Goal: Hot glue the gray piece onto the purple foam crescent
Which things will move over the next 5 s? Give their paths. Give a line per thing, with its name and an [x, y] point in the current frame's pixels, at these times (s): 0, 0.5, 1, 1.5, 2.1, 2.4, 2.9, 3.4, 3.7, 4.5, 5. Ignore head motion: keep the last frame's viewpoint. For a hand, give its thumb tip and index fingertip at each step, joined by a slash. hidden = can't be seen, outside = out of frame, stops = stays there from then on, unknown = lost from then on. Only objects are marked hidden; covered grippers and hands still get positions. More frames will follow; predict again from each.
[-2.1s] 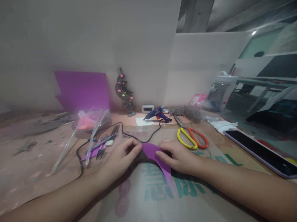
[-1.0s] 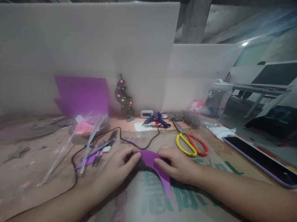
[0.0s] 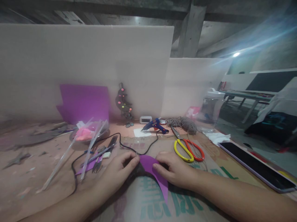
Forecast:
purple foam crescent partly wrapped in gray yarn: [150, 164] [149, 164] [150, 162] [150, 160] [150, 158] [150, 157] [148, 164] [151, 166] [145, 156] [151, 169] [149, 151]
gray yarn strand: hidden hidden hidden hidden hidden hidden hidden hidden hidden [158, 173] [152, 210]
left hand: [139, 156]/[138, 166] [140, 158]/[140, 166] [141, 161]/[141, 166] [139, 159]/[141, 168] [139, 160]/[141, 148] [138, 162]/[139, 140] [137, 154]/[138, 157] [139, 155]/[136, 167] [129, 148]/[127, 157] [138, 157]/[133, 167] [135, 152]/[133, 159]
right hand: [153, 167]/[161, 173] [154, 167]/[161, 173] [154, 165]/[160, 171] [154, 163]/[160, 170] [154, 160]/[160, 168] [154, 159]/[159, 167] [160, 159]/[150, 157] [162, 159]/[152, 159] [155, 161]/[152, 138] [171, 167]/[153, 162] outside/[155, 215]

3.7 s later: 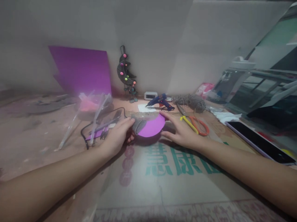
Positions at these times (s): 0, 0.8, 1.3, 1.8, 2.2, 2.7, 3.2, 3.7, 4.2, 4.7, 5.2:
purple foam crescent partly wrapped in gray yarn: [150, 128] [157, 140] [155, 124] [157, 126] [157, 128] [158, 127] [155, 123] stops
blue hot glue gun: [160, 101] [160, 101] [160, 101] [160, 101] [160, 100] [169, 100] [173, 115] [179, 137] [177, 139] stops
gray yarn strand: hidden [165, 143] [157, 170] [166, 185] stops
left hand: [135, 120]/[133, 128] [144, 128]/[139, 137] [141, 123]/[139, 130] [142, 124]/[141, 130] [142, 125]/[141, 130] [142, 125]/[142, 130] [142, 124]/[139, 129] [139, 124]/[140, 129] [141, 124]/[140, 129] stops
right hand: [160, 134]/[159, 112] [183, 137]/[164, 132] [174, 195]/[162, 175] [182, 108]/[180, 105] [160, 106]/[160, 103] [166, 107]/[166, 106] unknown

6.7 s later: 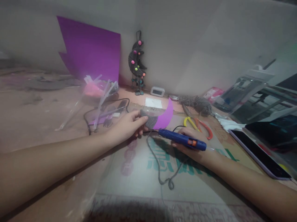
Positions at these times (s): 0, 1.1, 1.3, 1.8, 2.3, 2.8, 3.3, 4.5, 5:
blue hot glue gun: [181, 139] [182, 138] [182, 137] [183, 136] [184, 133] [185, 132] [182, 135] [181, 136] [187, 141]
right hand: [172, 144]/[178, 141] [173, 142]/[179, 141] [173, 141]/[179, 140] [175, 139]/[181, 139] [175, 137]/[182, 138] [177, 136]/[179, 133] [174, 141]/[176, 137] [177, 142]/[180, 139] [182, 150]/[176, 135]

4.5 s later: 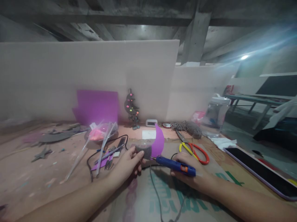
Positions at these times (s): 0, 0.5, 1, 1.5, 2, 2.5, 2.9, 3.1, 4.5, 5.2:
purple foam crescent partly wrapped in gray yarn: [156, 148] [159, 154] [160, 154] [160, 155] [157, 152] [157, 150] stops
blue hot glue gun: [175, 165] [178, 170] [177, 170] [178, 170] [176, 175] [175, 168] stops
left hand: [146, 151]/[142, 157] [148, 155]/[145, 161] [149, 156]/[144, 162] [148, 156]/[144, 162] [147, 154]/[143, 161] stops
right hand: [172, 173]/[175, 170] [177, 182]/[168, 165] [177, 182]/[169, 168] [176, 182]/[169, 168] [174, 186]/[168, 173] [173, 177]/[172, 171] [172, 177]/[174, 173] [172, 178]/[174, 174] [172, 177]/[174, 173] [172, 177]/[172, 172]

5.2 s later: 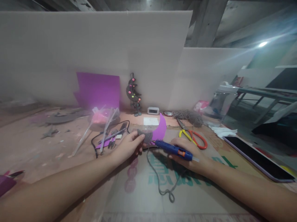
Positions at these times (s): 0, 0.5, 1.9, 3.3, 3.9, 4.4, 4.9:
blue hot glue gun: [174, 149] [174, 150] [173, 149] [173, 148] [175, 146] [176, 144] [176, 142]
right hand: [171, 156]/[171, 153] [171, 156]/[174, 154] [171, 155]/[174, 154] [170, 153]/[176, 153] [171, 150]/[177, 151] [172, 148]/[179, 150] [173, 146]/[180, 148]

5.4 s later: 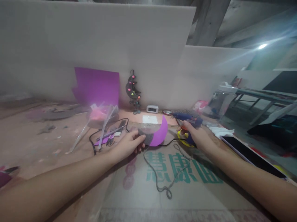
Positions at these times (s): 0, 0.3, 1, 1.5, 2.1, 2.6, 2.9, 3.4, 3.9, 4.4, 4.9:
purple foam crescent partly wrapped in gray yarn: [158, 137] [158, 136] [155, 132] [152, 125] [153, 136] [155, 139] [157, 147] [159, 148] [161, 154] [158, 135] [158, 134]
blue hot glue gun: [187, 118] [180, 115] [165, 114] [164, 116] stops
gray yarn strand: [165, 189] [165, 189] [165, 189] [162, 184] [153, 147] [155, 151] [159, 139] [164, 137] [167, 139] [170, 128] hidden
left hand: [146, 136]/[142, 142] [146, 136]/[143, 141] [145, 134]/[141, 138] [143, 131]/[139, 134] [144, 139]/[141, 140] [145, 140]/[144, 142] [148, 142]/[147, 143] [148, 140]/[149, 141] [150, 143]/[149, 146] [147, 137]/[146, 137] [150, 142]/[147, 142]
right hand: [184, 122]/[181, 130] [176, 117]/[176, 119] [167, 118]/[171, 118] [152, 142]/[151, 138] [159, 147]/[161, 150] [164, 153]/[162, 156] [168, 140]/[164, 141] [173, 133]/[173, 137] [175, 131]/[175, 134] [171, 122]/[168, 117] [159, 135]/[161, 142]

